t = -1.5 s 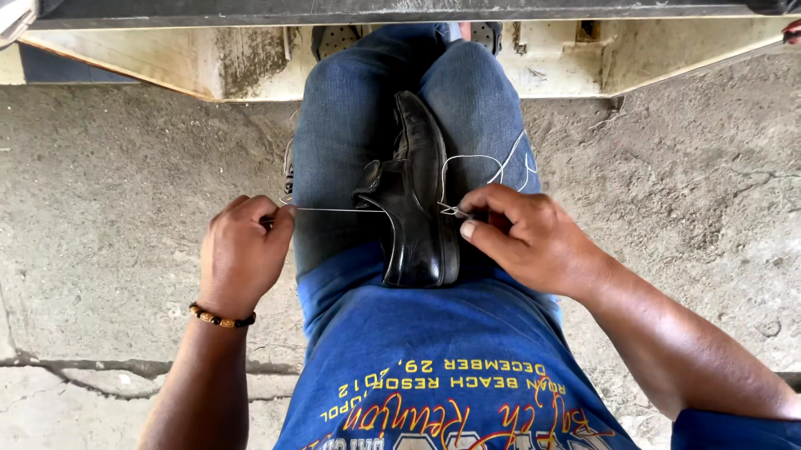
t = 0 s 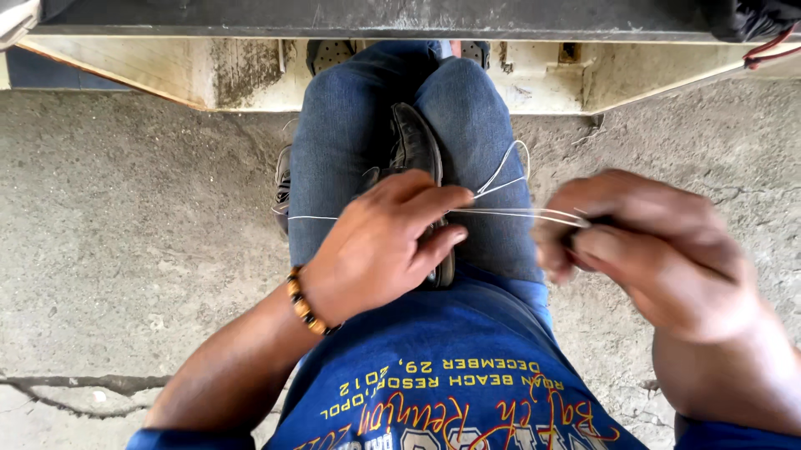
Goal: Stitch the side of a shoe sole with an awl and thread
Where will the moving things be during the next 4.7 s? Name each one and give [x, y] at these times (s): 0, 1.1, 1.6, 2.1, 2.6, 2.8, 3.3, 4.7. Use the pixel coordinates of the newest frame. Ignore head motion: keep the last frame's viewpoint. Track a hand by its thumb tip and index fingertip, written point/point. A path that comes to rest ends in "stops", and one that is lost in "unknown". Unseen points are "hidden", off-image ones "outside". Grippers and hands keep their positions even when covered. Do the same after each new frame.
black leather shoe: [417, 188] [420, 205] [415, 202] [414, 196] [411, 198] [412, 195] [413, 191] [410, 197]
stitching awl: [591, 225] hidden hidden [478, 216] [458, 221] [457, 220] [483, 224] [449, 230]
white thread: [501, 211] [489, 157] [448, 211] [448, 205] [444, 215] [444, 213] [476, 196] [476, 196]
left hand: [459, 227]/[459, 211] [393, 220]/[399, 208] [376, 252]/[369, 247] [357, 266]/[334, 287] [357, 226]/[331, 226] [336, 210]/[304, 230] [401, 241]/[404, 232] [421, 259]/[419, 253]
right hand: [593, 244]/[546, 233] [749, 39]/[742, 20] [466, 195]/[434, 184] [479, 225]/[476, 206] [418, 237]/[460, 229] [420, 239]/[460, 231] [480, 237]/[463, 200] [446, 243]/[450, 236]

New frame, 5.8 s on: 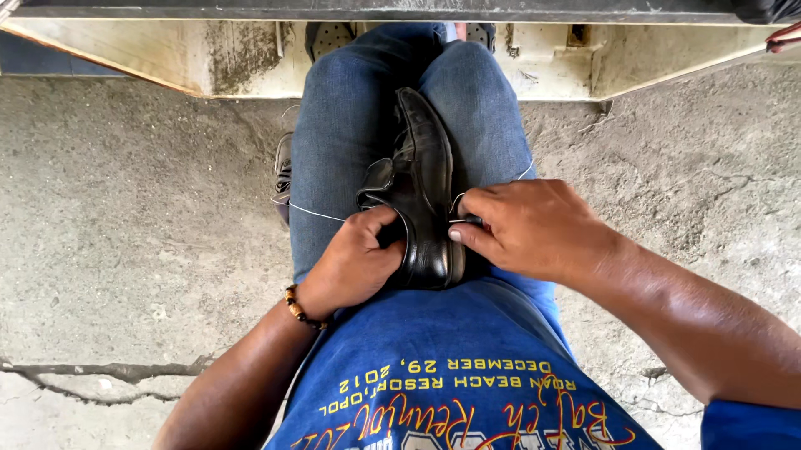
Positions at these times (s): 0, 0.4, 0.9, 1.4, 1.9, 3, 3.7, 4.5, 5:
stitching awl: [468, 221] [507, 201] [483, 218] [485, 209] [591, 223] outside [482, 196] [478, 221] [478, 224]
white thread: [456, 206] [463, 196] [456, 209] [458, 208] [506, 196] [504, 194] [446, 212] [460, 211] [463, 211]
left hand: [414, 236]/[427, 230] [402, 229]/[408, 224] [297, 200]/[290, 218] [371, 238]/[384, 225] [374, 229]/[381, 221] [453, 188]/[461, 175] [389, 244]/[377, 242] [344, 223]/[343, 209] [342, 263]/[356, 265]
right hand: [459, 231]/[481, 221] [467, 239]/[495, 197] [478, 227]/[467, 206] [482, 212]/[473, 199] [604, 219]/[558, 195] [796, 122]/[717, 102] [466, 199]/[472, 195] [436, 242]/[478, 217] [436, 248]/[474, 224]

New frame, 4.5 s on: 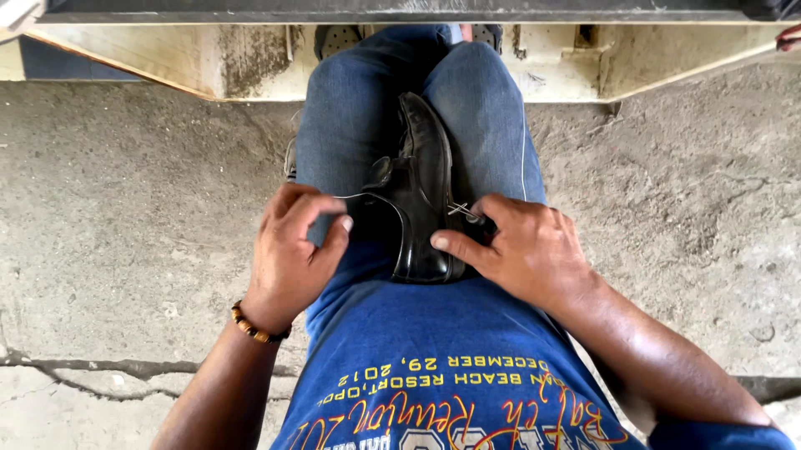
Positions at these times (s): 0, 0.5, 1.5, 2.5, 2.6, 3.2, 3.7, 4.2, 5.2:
stitching awl: [478, 221] [478, 225] [532, 202] [472, 235] [467, 234] [452, 234] [483, 216] [471, 224] [502, 227]
white thread: [458, 210] [459, 208] [473, 171] [481, 185] [481, 185] [481, 185] [375, 221] [503, 177] [476, 221]
left hand: [346, 224]/[345, 209] [343, 262]/[356, 263] [363, 230]/[362, 208] [431, 261]/[429, 258] [430, 262]/[427, 259] [430, 259]/[422, 257] [361, 221]/[358, 207] [411, 237]/[427, 230] [349, 225]/[359, 211]
right hand: [437, 243]/[479, 218] [436, 248]/[474, 225] [534, 208]/[517, 184] [479, 244]/[475, 243] [475, 243]/[480, 243] [458, 248]/[464, 234] [474, 232]/[471, 220] [469, 236]/[480, 224] [511, 238]/[490, 237]

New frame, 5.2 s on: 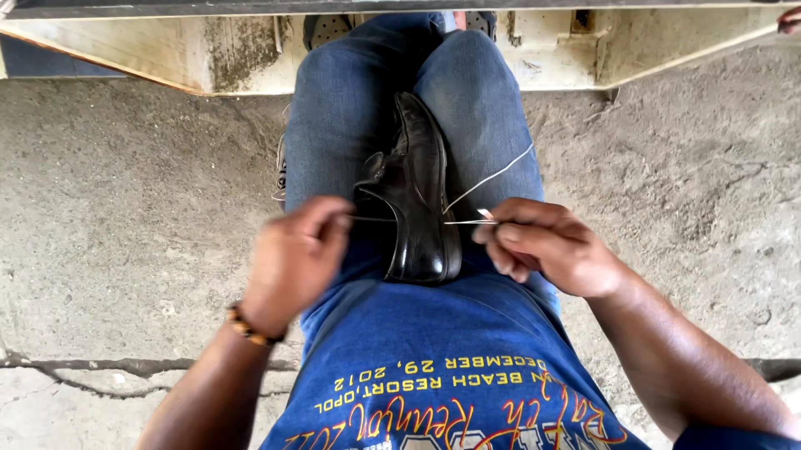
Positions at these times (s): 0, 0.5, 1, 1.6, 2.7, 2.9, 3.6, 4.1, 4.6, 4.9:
black leather shoe: [417, 191] [417, 191] [418, 139] [426, 238] [414, 193] [414, 191] [413, 195] [418, 191] [413, 181] [413, 181]
stitching awl: [496, 221] [479, 215] [692, 271] [550, 160] [507, 209] [497, 224] [465, 235] [522, 224] [470, 234] [470, 234]
white thread: [466, 221] [453, 218] [542, 246] [470, 232] [455, 192] [461, 220] [455, 227] [478, 202] stops
left hand: [339, 222]/[348, 207] [281, 193]/[286, 179] [481, 229]/[472, 215] [451, 143]/[449, 147] [381, 247]/[369, 249] [346, 273]/[331, 296] [304, 186]/[269, 217] [422, 262]/[405, 248] [425, 256]/[425, 245] [426, 257]/[425, 245]
right hand: [506, 232]/[484, 231] [476, 216]/[469, 207] [713, 272]/[631, 256] [516, 160]/[508, 155] [483, 232]/[470, 230] [465, 234]/[476, 195] [424, 249]/[464, 240] [528, 232]/[505, 205] [474, 246]/[454, 220] [479, 245]/[454, 223]

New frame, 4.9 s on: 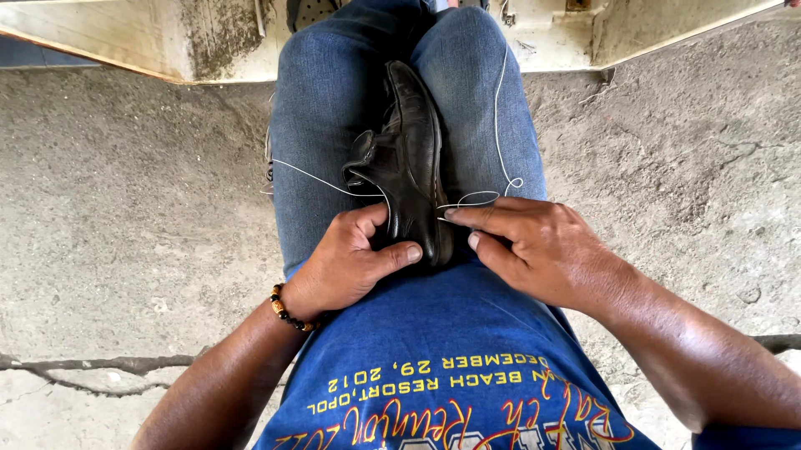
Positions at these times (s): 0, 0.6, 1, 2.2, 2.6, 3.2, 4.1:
black leather shoe: [405, 170] [403, 171] [410, 183] [412, 179] [413, 177] [410, 183] [410, 133]
stitching awl: [466, 224] [455, 223] [474, 205] [473, 216] [487, 225] [478, 209] outside
white thread: [476, 195] [476, 195] [495, 123] [463, 193] [464, 193] [453, 213] [597, 226]
left hand: [421, 248]/[420, 236] [423, 251]/[419, 240] [388, 206]/[391, 193] [391, 242]/[417, 232] [402, 227]/[412, 206] [281, 199]/[285, 185] [492, 219]/[488, 212]
right hand: [475, 235]/[449, 213] [456, 235]/[461, 228] [463, 229]/[460, 221] [459, 235]/[488, 216] [460, 246]/[479, 214] [473, 215]/[466, 200] outside/[738, 287]

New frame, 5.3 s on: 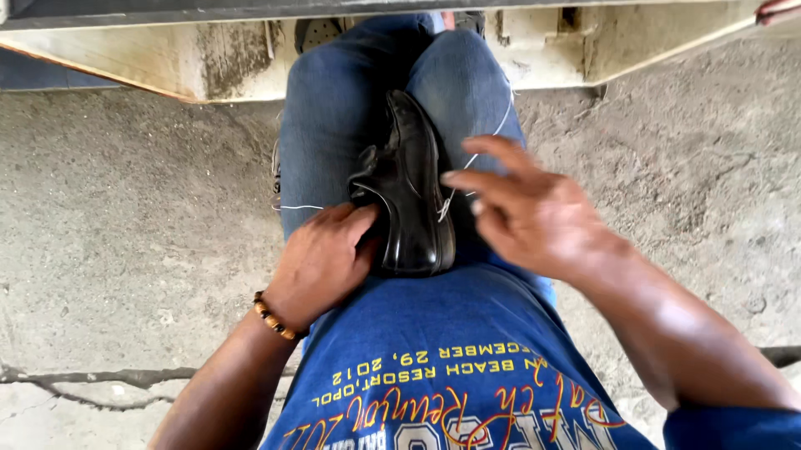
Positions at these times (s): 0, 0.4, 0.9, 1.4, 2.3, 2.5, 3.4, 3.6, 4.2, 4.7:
stitching awl: [482, 202] [500, 230] [459, 226] [506, 227] [466, 239] [455, 239] [466, 232] [470, 231] [521, 238] [476, 221]
white thread: [447, 204] [448, 213] [444, 221] [487, 200] [487, 200] [487, 200] [513, 196] [514, 190] [474, 227] [453, 223]
left hand: [369, 243]/[366, 233] [341, 247]/[341, 258] [342, 204]/[301, 225] [425, 251]/[420, 246] [420, 257]/[416, 254] [419, 257]/[416, 255] [369, 248]/[385, 247] [401, 240]/[420, 234] [383, 233]/[378, 235] [286, 191]/[278, 194]
right hand: [489, 192]/[461, 163] [475, 245]/[475, 227] [417, 249]/[463, 232] [500, 228]/[478, 201] [473, 249]/[468, 247] [466, 250]/[477, 251] [464, 241]/[478, 230] [462, 248]/[481, 230] [522, 234]/[498, 232] [473, 223]/[466, 215]

